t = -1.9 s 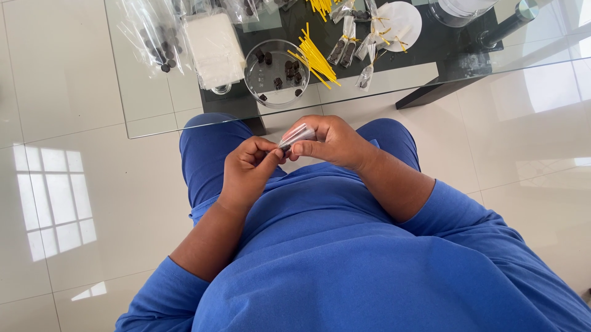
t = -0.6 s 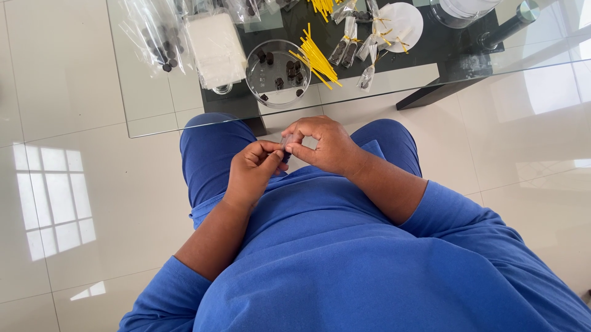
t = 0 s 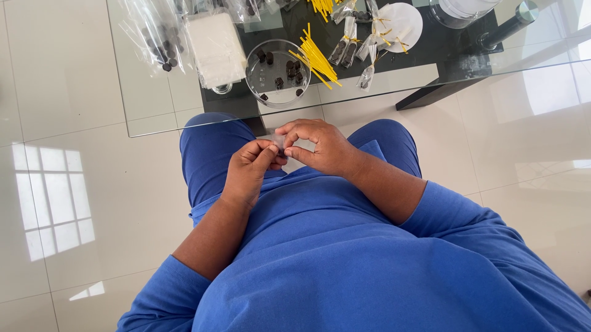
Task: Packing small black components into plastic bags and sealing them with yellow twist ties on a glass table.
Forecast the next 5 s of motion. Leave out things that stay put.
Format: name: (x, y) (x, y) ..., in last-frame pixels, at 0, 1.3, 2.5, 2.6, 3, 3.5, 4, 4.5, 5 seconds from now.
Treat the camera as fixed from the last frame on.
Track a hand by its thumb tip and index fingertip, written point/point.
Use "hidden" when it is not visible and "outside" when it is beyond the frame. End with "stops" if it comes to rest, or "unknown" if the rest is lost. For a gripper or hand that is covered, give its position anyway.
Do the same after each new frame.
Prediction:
small clear bag of black components: (281, 148) (291, 157) (294, 159) (292, 157) (290, 155) (288, 154) (285, 153) (280, 149) (277, 148)
left hand: (275, 147)/(279, 146) (288, 161)/(296, 158) (290, 164)/(296, 170) (290, 163)/(295, 169) (288, 159)/(294, 164) (286, 159)/(292, 163) (284, 157)/(289, 162) (278, 154)/(285, 156) (277, 153)/(285, 155)
right hand: (284, 148)/(286, 148) (288, 157)/(291, 152) (327, 75)/(333, 74) (330, 73)/(334, 76) (330, 65)/(332, 66) (322, 68)/(329, 70) (332, 58)/(335, 65) (335, 59)/(337, 64) (345, 61)/(332, 58)

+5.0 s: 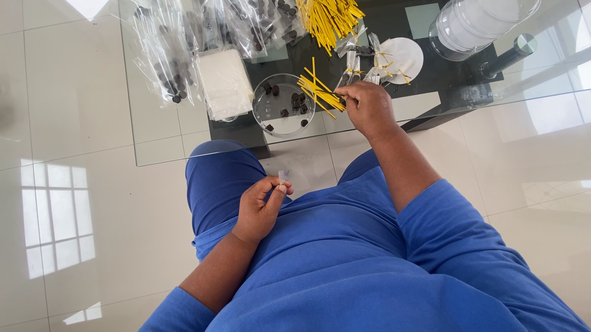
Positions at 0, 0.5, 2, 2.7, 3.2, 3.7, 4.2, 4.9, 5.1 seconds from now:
small clear bag of black components: (283, 180) (285, 180) (282, 180) (287, 183) (293, 188) (291, 197) (291, 188) stops
yellow twist tie: hidden (332, 96) (273, 176) (275, 169) (285, 166) (287, 185) stops
left hand: (282, 185)/(290, 187) (285, 186)/(289, 186) (285, 177)/(290, 173) (285, 178)/(290, 180) (290, 178)/(290, 180) (295, 188)/(292, 188) (291, 178)/(288, 180) (285, 179)/(281, 181) (287, 184)/(283, 185)
right hand: (348, 94)/(336, 91) (347, 93)/(346, 92) (286, 178)/(280, 168) (288, 178)/(289, 162) (290, 179)/(291, 174) (292, 195)/(287, 181) (291, 182)/(293, 176) (287, 185)/(280, 171) (290, 189)/(282, 175)

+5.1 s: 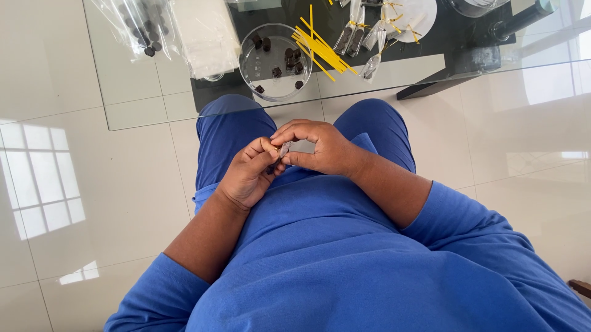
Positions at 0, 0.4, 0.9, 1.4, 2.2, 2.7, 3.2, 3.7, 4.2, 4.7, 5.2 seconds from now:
small clear bag of black components: (279, 157) (279, 156) (282, 160) (288, 147) (293, 133) (312, 118) (297, 154) (291, 156) (289, 144) (305, 149) (381, 28)
yellow twist tie: (278, 153) (278, 153) (284, 148) (291, 143) (297, 145) (295, 133) (297, 149) (294, 152) (295, 146) (296, 140) (380, 31)
left hand: (278, 153)/(273, 155) (279, 154)/(272, 150) (284, 153)/(276, 149) (278, 141)/(275, 128) (289, 148)/(288, 152) (282, 137)/(278, 123) (296, 151)/(297, 159) (288, 147)/(288, 152) (294, 151)/(294, 152) (290, 144)/(299, 138) (285, 164)/(289, 146)
right hand: (280, 159)/(272, 143) (281, 160)/(273, 139) (284, 161)/(285, 154) (295, 142)/(300, 142) (295, 145)/(297, 143) (302, 139)/(311, 132) (297, 139)/(304, 144) (295, 158)/(296, 155) (297, 142)/(299, 145) (296, 148)/(298, 145) (392, 9)/outside

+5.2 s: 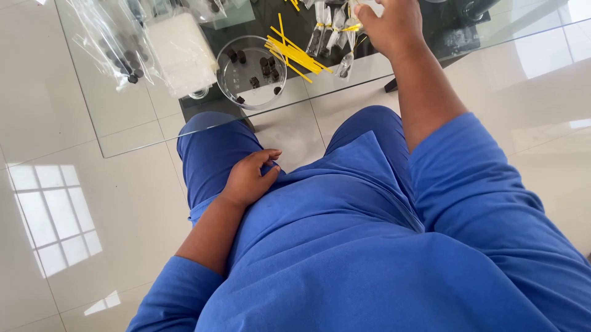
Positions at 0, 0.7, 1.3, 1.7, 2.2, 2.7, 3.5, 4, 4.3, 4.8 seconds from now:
small clear bag of black components: hidden hidden hidden hidden (124, 61) (127, 67) (257, 115) (290, 129) (292, 131) (295, 131)
left hand: (277, 170)/(279, 152) (279, 165)/(283, 149) (280, 161)/(284, 146) (178, 128)/(175, 116) (140, 81)/(105, 67) (131, 89)/(116, 81) (247, 120)/(235, 98) (288, 139)/(294, 140) (289, 139)/(293, 133) (302, 144)/(304, 136)
right hand: (359, 7)/outside (329, 160)/(326, 156) (329, 167)/(327, 160) (325, 166)/(323, 159) (326, 166)/(325, 161) (322, 164)/(320, 161) (289, 129)/(282, 117) (300, 130)/(302, 132) stops

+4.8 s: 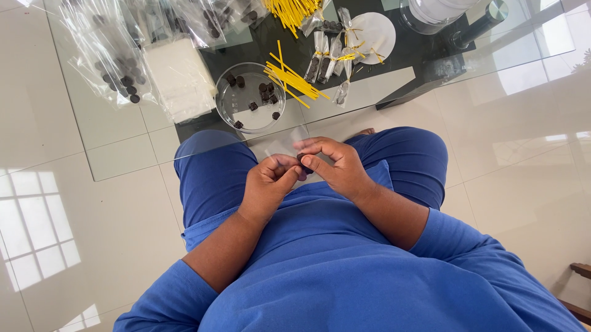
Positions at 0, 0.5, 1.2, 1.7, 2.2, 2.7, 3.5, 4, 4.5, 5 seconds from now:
small clear bag of black components: (294, 157) (289, 159) (265, 161) (260, 159) (272, 159) (264, 164) (268, 164) (270, 166) (262, 168) (268, 162)
left hand: (300, 169)/(302, 161) (295, 166)/(295, 156) (272, 158)/(277, 156) (267, 156)/(271, 159) (281, 162)/(282, 155) (270, 165)/(269, 164) (270, 166)/(266, 155) (272, 166)/(269, 161) (266, 168)/(264, 154) (266, 162)/(266, 152)
right hand: (302, 157)/(302, 155) (301, 156)/(297, 147) (283, 169)/(275, 155) (279, 180)/(267, 152) (290, 166)/(292, 162) (282, 165)/(284, 162) (285, 166)/(281, 154) (286, 171)/(281, 159) (289, 172)/(278, 169) (294, 170)/(282, 154)

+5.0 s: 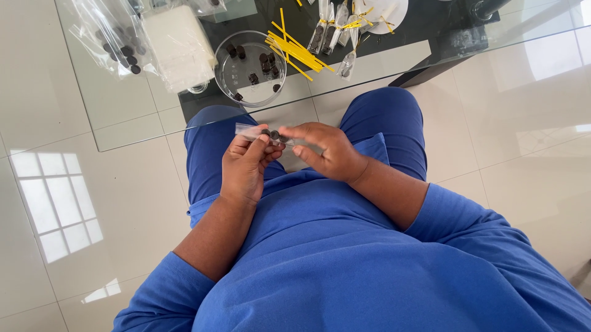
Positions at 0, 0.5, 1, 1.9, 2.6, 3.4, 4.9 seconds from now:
small clear bag of black components: (266, 136) (273, 132) (287, 146) (288, 163) (287, 225) (283, 185) (259, 163)
left hand: (266, 137)/(266, 127) (271, 134)/(273, 128) (284, 144)/(288, 145) (288, 152)/(289, 153) (294, 229)/(294, 221) (285, 188)/(288, 179) (259, 158)/(266, 159)
right hand: (292, 143)/(280, 127) (289, 144)/(287, 131) (286, 143)/(288, 135) (286, 154)/(283, 135) (286, 227)/(286, 223) (276, 176)/(275, 170) (348, 78)/(349, 83)

